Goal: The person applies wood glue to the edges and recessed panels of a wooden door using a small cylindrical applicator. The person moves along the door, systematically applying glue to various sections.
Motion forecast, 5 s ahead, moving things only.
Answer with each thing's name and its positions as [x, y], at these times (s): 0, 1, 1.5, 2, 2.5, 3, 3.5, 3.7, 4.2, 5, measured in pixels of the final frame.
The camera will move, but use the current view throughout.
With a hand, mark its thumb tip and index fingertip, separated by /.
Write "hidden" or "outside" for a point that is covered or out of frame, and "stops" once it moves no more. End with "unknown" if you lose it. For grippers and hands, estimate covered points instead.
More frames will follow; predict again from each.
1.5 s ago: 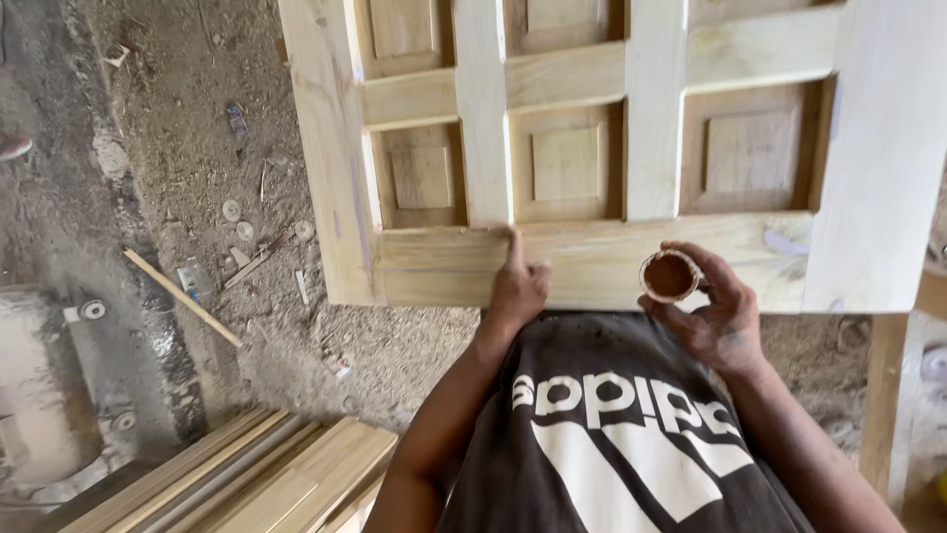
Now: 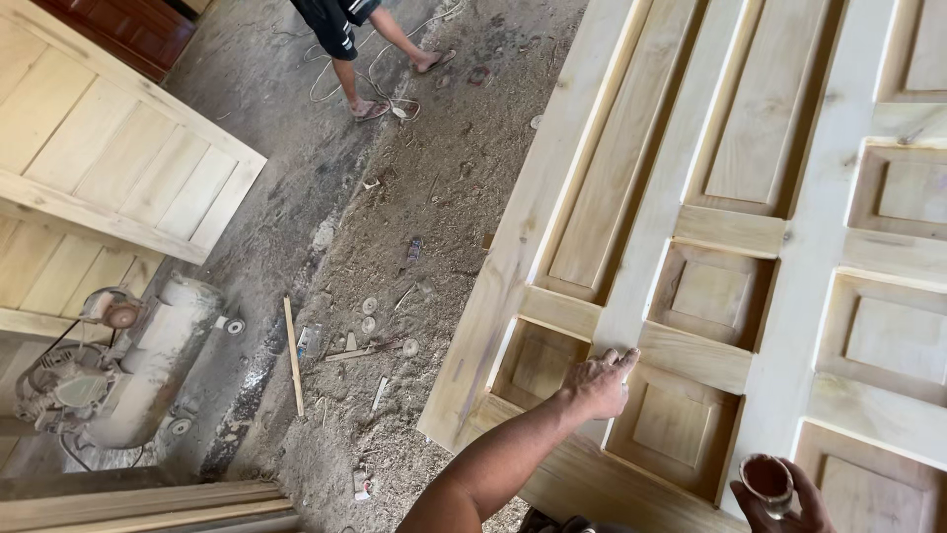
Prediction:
small jar of brown paste: [767, 481] outside outside outside outside outside outside outside outside outside
left hand: [621, 389]/[631, 348] [600, 381]/[616, 345] [596, 362]/[636, 345] [602, 338]/[629, 332] [615, 313]/[641, 303] [625, 295]/[641, 307] [619, 294]/[649, 298] [610, 304]/[633, 306] [650, 435]/[672, 435] outside
right hand: [739, 480]/[772, 461] outside outside outside outside outside outside outside outside outside

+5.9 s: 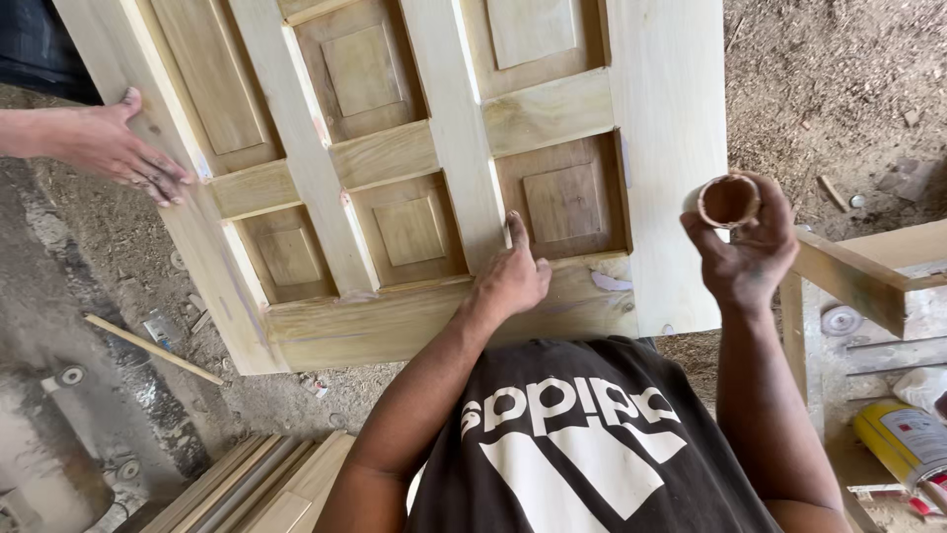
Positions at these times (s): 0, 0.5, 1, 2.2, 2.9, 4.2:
small jar of brown paste: [728, 203] [703, 206] [606, 265] [770, 250] [757, 230] [723, 289]
left hand: [542, 267]/[505, 216] [537, 265]/[510, 220] [572, 309]/[584, 275] [530, 271]/[501, 227] [558, 272]/[537, 233] [726, 330]/[724, 300]
right hand: [693, 213]/[734, 184] [670, 216]/[711, 176] [603, 275]/[605, 236] [764, 261]/[784, 209] [750, 242]/[753, 193] [724, 298]/[718, 260]

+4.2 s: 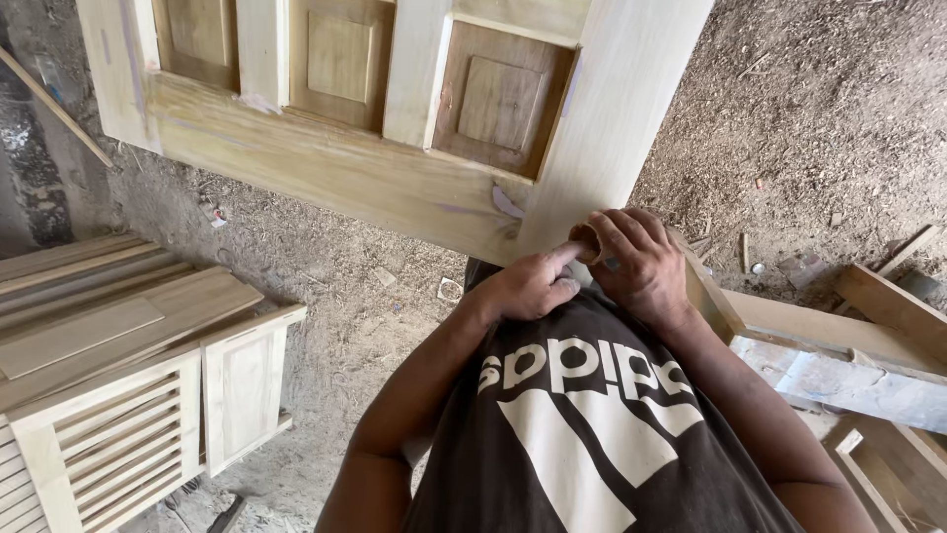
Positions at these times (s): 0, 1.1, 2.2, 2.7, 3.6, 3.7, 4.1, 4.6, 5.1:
small jar of brown paste: [587, 244] [591, 235] [640, 208] [593, 241] [762, 155] [815, 121] [938, 31] outside outside
left hand: [572, 282]/[587, 259] [551, 269]/[560, 237] [532, 223]/[526, 159] [578, 273]/[580, 247] [596, 99]/[559, 55] [589, 94]/[559, 33] [646, 87]/[618, 43] outside outside
right hand: [585, 254]/[596, 215] [592, 244]/[594, 208] [632, 206]/[652, 172] [591, 238]/[589, 208] [744, 176]/[770, 114] [798, 146]/[823, 87] [908, 62]/outside outside outside

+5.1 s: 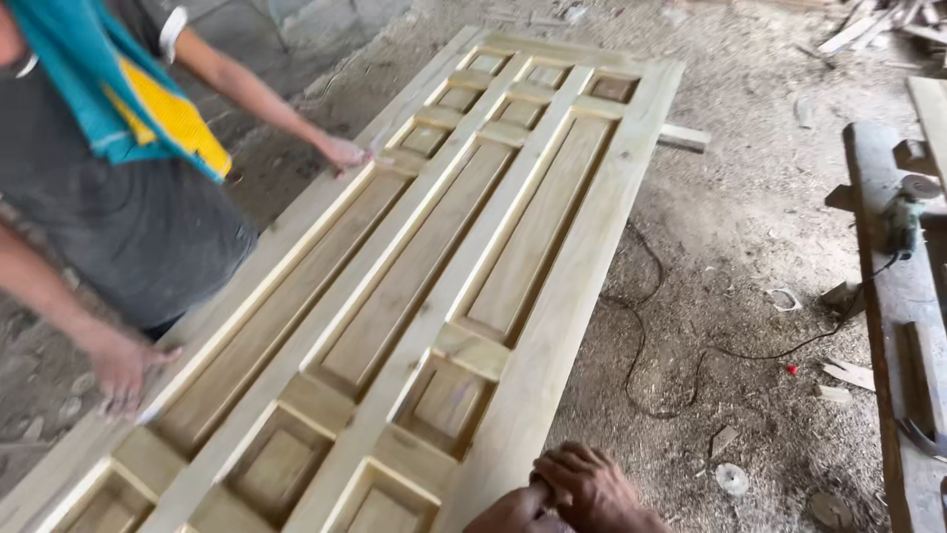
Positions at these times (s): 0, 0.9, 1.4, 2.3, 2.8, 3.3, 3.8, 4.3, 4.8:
small jar of brown paste: [545, 483] [541, 390] [544, 355] [542, 344] [542, 344] [542, 344] [542, 344] [511, 361] [510, 298]
left hand: [550, 505]/[558, 487] [466, 527]/[454, 512] [472, 520]/[437, 498] [479, 484]/[458, 449] [477, 476]/[461, 450] [495, 467]/[466, 440] [523, 423]/[499, 406] [532, 392]/[516, 373] [462, 370]/[431, 361]
right hand: [549, 485]/[537, 465] [538, 407]/[527, 377] [540, 373]/[539, 342] [560, 360]/[569, 317] [669, 447]/[674, 419] [681, 419]/[685, 406] [570, 378]/[561, 333] [514, 367]/[503, 342] [511, 312]/[501, 286]

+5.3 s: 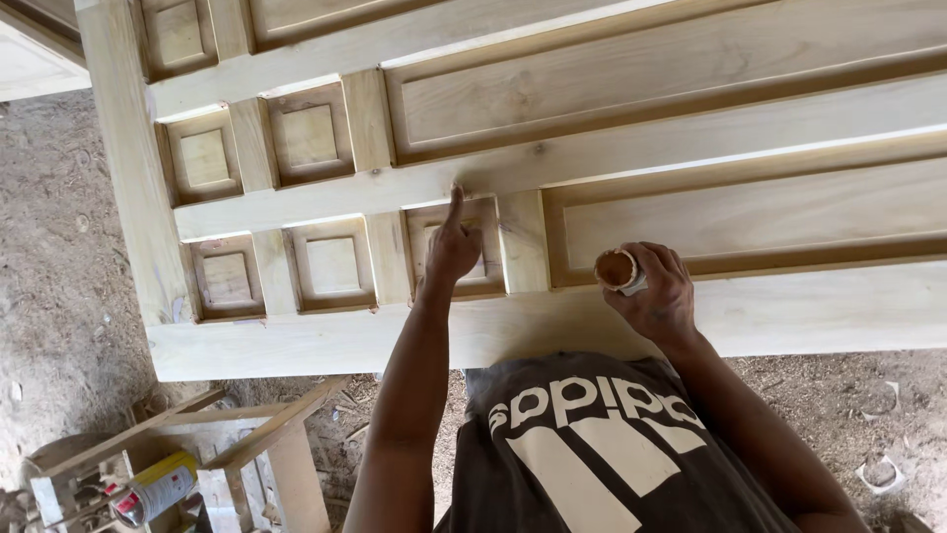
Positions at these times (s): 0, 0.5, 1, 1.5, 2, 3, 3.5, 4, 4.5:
small jar of brown paste: [620, 271] [615, 259] [615, 268] [539, 279] [453, 250] [466, 220] [456, 258] [454, 288] [566, 339]
left hand: [472, 238]/[454, 190] [513, 203]/[458, 197] [520, 224]/[500, 193] [530, 313]/[541, 280] [445, 294]/[460, 257] [366, 151]/[372, 133] [300, 112]/[285, 86] [439, 305]/[452, 289] [561, 379]/[570, 346]
right hand: [606, 286]/[627, 250] [602, 276]/[616, 237] [605, 284]/[620, 244] [564, 288]/[536, 255] [470, 262]/[454, 222] [464, 244]/[472, 200] [452, 279]/[461, 235] [473, 302]/[459, 262] [574, 346]/[570, 314]

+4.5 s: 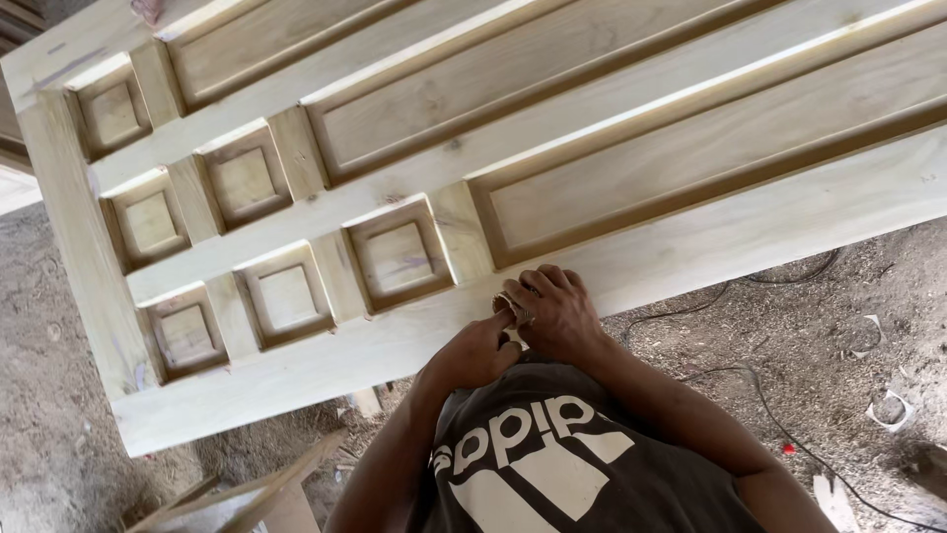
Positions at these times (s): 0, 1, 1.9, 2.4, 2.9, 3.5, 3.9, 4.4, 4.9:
small jar of brown paste: [509, 308] [667, 306] [648, 294] [743, 261] [903, 217] outside outside outside outside
left hand: [513, 348]/[520, 318] [453, 216]/[462, 173] [455, 207]/[476, 183] [641, 269]/[660, 254] [851, 254]/[851, 241] outside outside outside outside
right hand: [521, 316]/[509, 284] [660, 317]/[682, 290] [642, 296]/[667, 268] [738, 265]/[761, 228] [893, 214]/[917, 182] outside outside outside outside

